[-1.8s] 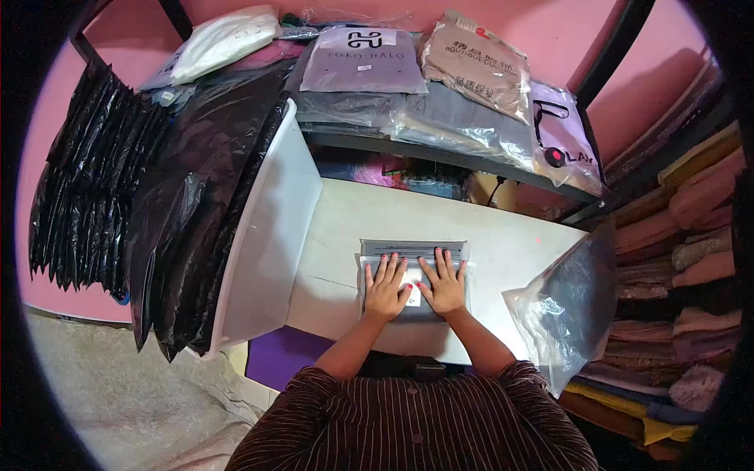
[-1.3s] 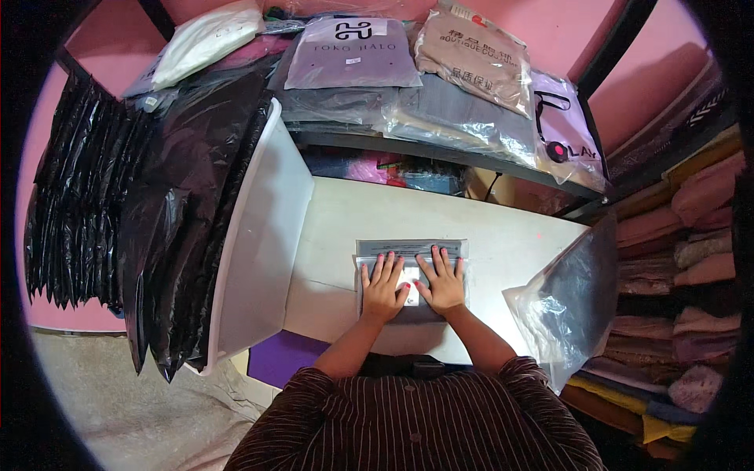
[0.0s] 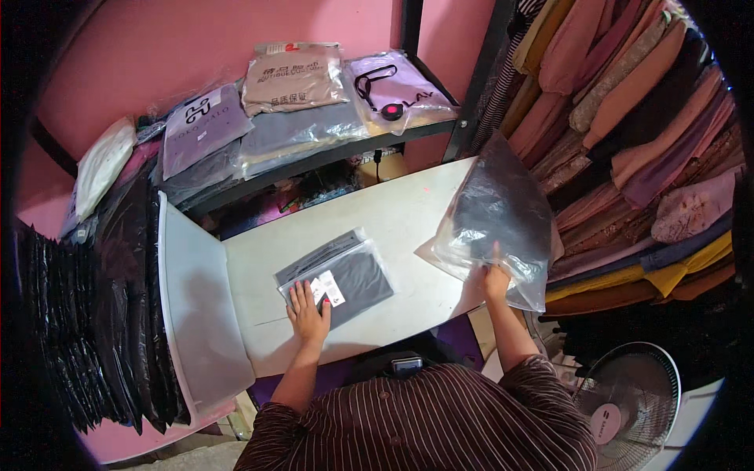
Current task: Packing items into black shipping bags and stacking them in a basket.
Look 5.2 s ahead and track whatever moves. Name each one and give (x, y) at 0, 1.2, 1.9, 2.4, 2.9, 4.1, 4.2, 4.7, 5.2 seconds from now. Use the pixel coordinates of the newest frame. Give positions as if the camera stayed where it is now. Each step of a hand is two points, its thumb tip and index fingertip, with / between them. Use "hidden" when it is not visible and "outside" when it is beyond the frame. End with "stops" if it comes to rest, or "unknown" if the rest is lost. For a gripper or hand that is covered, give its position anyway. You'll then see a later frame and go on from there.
gray garment in clear packet: (337, 280) (384, 267) (403, 276) (403, 276) (397, 277) (404, 277) (405, 278) (395, 261) (374, 308)
black shipping bag: hidden (487, 267) (475, 282) (320, 302) (288, 287) (294, 302) (294, 303) (296, 304) (299, 310)
left hand: (325, 303)/(304, 282) (394, 290)/(360, 280) (426, 296)/(402, 261) (301, 364)/(304, 365) (344, 346)/(332, 338) (348, 322)/(336, 313) (348, 323)/(336, 314) (347, 318)/(344, 315) (365, 313)/(358, 308)
right hand: (483, 270)/(493, 248) (497, 243)/(497, 242) (430, 260)/(425, 270) (364, 237)/(357, 230) (401, 273)/(353, 244) (427, 285)/(403, 257) (433, 295)/(402, 258) (424, 270)/(395, 244) (406, 305)/(376, 284)

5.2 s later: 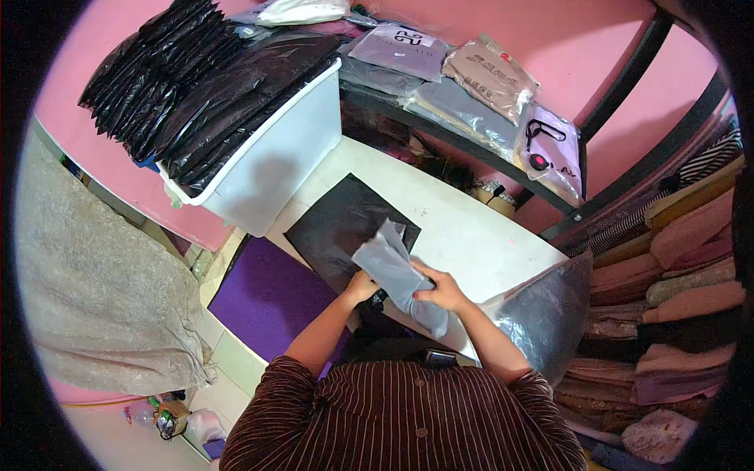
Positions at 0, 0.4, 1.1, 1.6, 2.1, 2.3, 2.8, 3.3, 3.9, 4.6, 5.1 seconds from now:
gray garment in clear packet: (398, 276) (405, 285) (412, 277) (408, 288) hidden hidden hidden hidden (421, 196) hidden hidden
black shipping bag: (344, 230) (346, 222) (359, 219) (376, 227) (386, 241) (391, 239) (401, 267) (405, 279) (425, 192) (403, 246) (406, 250)
left hand: (384, 279)/(383, 271) (367, 255)/(366, 252) (387, 261)/(396, 247) (407, 274)/(418, 260) (379, 268)/(376, 245) (383, 273)/(376, 244) (415, 293)/(392, 282) (425, 258)/(418, 233) (374, 195)/(377, 169) (359, 288)/(352, 271) (348, 303)/(341, 285)
right hand: (420, 296)/(417, 261) (425, 314)/(417, 280) (411, 286)/(413, 252) (389, 250)/(398, 233) (401, 311)/(407, 282) (390, 321)/(394, 288) (455, 288)/(455, 286) (439, 301)/(451, 300) (485, 205)/(486, 201) (437, 294)/(452, 273) (452, 307)/(455, 292)

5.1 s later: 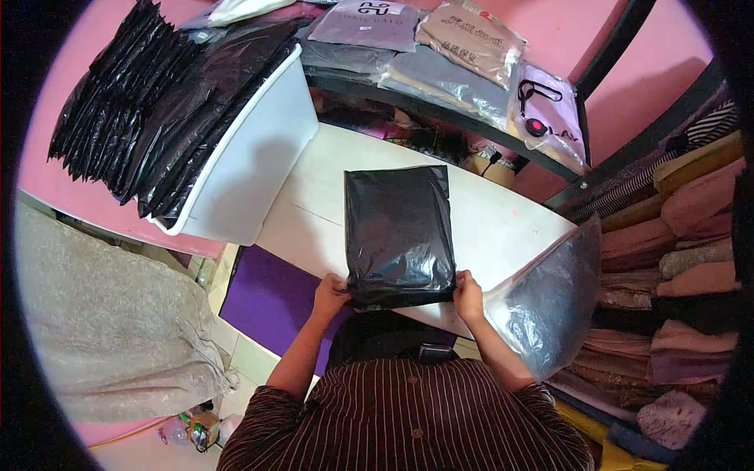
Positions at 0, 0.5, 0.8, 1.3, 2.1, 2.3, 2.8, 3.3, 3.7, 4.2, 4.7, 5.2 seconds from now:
left hand: (349, 298)/(339, 281) (342, 265)/(329, 245) (393, 241)/(382, 214) (393, 246)/(385, 220) (390, 214)/(385, 191) (390, 214)/(382, 189) (363, 193)/(345, 174) (387, 275)/(380, 230) (352, 293)/(352, 253) (343, 306)/(353, 296) (340, 278)/(340, 279) (346, 260)/(343, 257)
right hand: (456, 289)/(458, 273) (445, 259)/(451, 241) (403, 235)/(410, 207) unknown

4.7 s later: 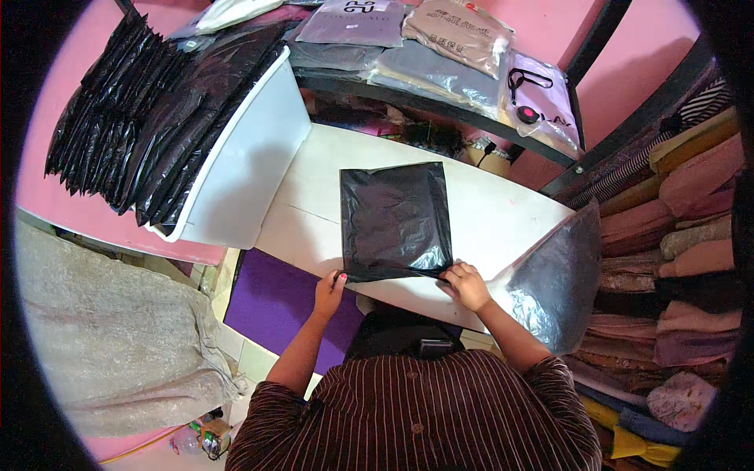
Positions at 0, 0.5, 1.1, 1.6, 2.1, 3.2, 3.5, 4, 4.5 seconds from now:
black shipping bag: (396, 223) (396, 221) (395, 216) (388, 199) (248, 62) (235, 73) (235, 76) (221, 73) (223, 62)
left hand: (342, 275)/(341, 276) (346, 256)/(343, 254) (371, 273)/(378, 259) (339, 241)/(348, 230) (161, 61)/(167, 47) (204, 84)/(196, 73) (208, 89)/(198, 74) (185, 102)/(176, 85) (189, 172)/(174, 131)
right hand: (444, 289)/(441, 277) (443, 253)/(449, 257) (417, 277)/(415, 264) (448, 222)/(443, 216) outside (213, 75)/(218, 55) (218, 80)/(220, 56) (205, 76)/(210, 58) (212, 99)/(214, 86)

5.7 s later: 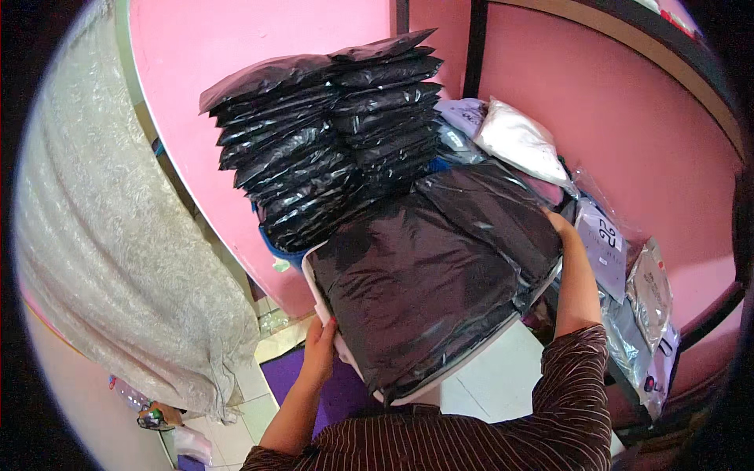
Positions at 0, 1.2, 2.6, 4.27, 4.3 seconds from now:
white bin of black packages: (430, 283) (371, 335) (277, 381) (297, 326) (297, 326)
left hand: (328, 318)/(333, 310) (238, 357)/(263, 347) (215, 387)/(220, 399) (283, 346)/(273, 333) (281, 345)/(271, 332)
right hand: (536, 203)/(529, 215) (480, 248)/(477, 245) (324, 341)/(335, 348) (310, 322)/(315, 303) (309, 321)/(314, 303)

